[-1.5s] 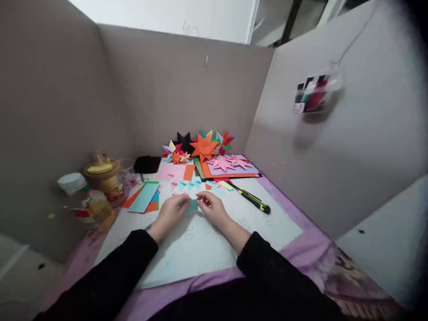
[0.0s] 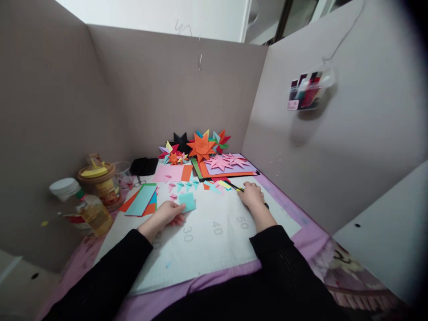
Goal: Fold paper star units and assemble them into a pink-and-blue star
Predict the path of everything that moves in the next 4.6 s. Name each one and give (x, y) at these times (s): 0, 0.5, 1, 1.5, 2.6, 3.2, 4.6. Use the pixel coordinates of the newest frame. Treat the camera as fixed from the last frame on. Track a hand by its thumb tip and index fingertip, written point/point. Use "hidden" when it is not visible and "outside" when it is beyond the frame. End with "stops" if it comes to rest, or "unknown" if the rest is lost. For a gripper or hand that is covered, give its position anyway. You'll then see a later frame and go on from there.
black and yellow utility knife: (249, 194) (221, 195) (222, 197) (222, 201) (221, 204) stops
left hand: (185, 204)/(181, 217) (179, 208)/(189, 208) (180, 209)/(187, 211) (185, 210)/(191, 208) stops
right hand: (239, 191)/(242, 185) (220, 197)/(215, 191) (221, 200)/(216, 194) (223, 202)/(215, 198) (221, 205)/(214, 203) (220, 204)/(212, 200) (218, 208)/(210, 204)

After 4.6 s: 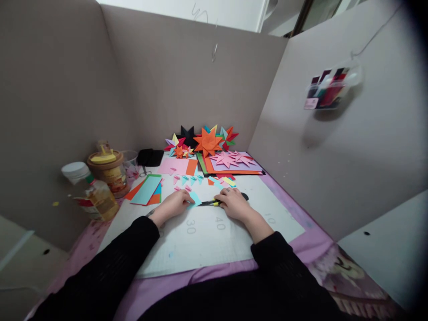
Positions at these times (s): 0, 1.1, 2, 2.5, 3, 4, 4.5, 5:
black and yellow utility knife: (224, 202) (218, 205) (226, 190) (260, 196) stops
left hand: (187, 203)/(196, 204) (187, 202)/(195, 203) (188, 199)/(194, 199) (190, 211)/(192, 209) (188, 207)/(193, 198) (193, 194)/(190, 197) (195, 197)/(191, 200) (197, 197)/(191, 200)
right hand: (222, 203)/(214, 199) (217, 207)/(210, 203) (229, 194)/(221, 188) (234, 191)/(230, 184) (195, 218)/(198, 214) (210, 198)/(207, 196) (208, 201)/(206, 201) (210, 196)/(211, 200)

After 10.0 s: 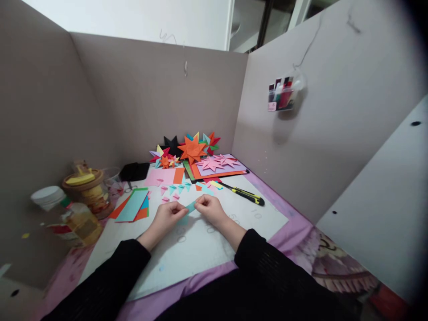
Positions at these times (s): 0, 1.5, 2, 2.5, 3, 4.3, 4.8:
left hand: (188, 210)/(184, 214) (190, 209)/(188, 212) (186, 205)/(182, 210) (186, 204)/(180, 210) (187, 206)/(179, 205) (187, 209)/(187, 210) (185, 211)/(187, 213)
right hand: (196, 205)/(198, 207) (198, 201)/(204, 198) (198, 201)/(204, 200) (198, 202)/(203, 201) (198, 202)/(203, 201) (191, 206)/(197, 210) (191, 206)/(198, 211)

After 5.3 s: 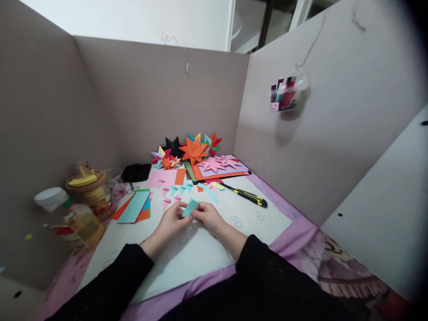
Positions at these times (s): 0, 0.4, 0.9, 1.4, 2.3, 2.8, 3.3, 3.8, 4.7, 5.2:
left hand: (194, 217)/(190, 208) (193, 220)/(190, 212) (187, 213)/(185, 215) (187, 214)/(188, 217) (186, 212)/(188, 214) (184, 209)/(186, 210) (181, 206)/(182, 205) (189, 210)/(190, 206) stops
right hand: (190, 213)/(196, 215) (200, 201)/(203, 203) (195, 211)/(196, 211) (194, 216)/(188, 210) (196, 212)/(188, 206) (202, 208)/(195, 201) (200, 207)/(195, 205) (197, 211)/(190, 212) (196, 212)/(192, 212) (197, 209)/(194, 211)

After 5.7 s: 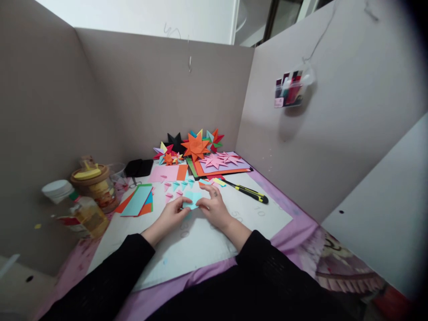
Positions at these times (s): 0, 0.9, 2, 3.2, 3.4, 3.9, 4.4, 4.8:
light blue folding paper: (193, 199) (196, 210) stops
right hand: (201, 205)/(196, 207) (205, 209)/(201, 213) (200, 206)/(199, 209) (201, 205)/(200, 206) (201, 205)/(200, 206) (203, 207)/(203, 203) (208, 213)/(198, 216) (202, 209)/(199, 210)

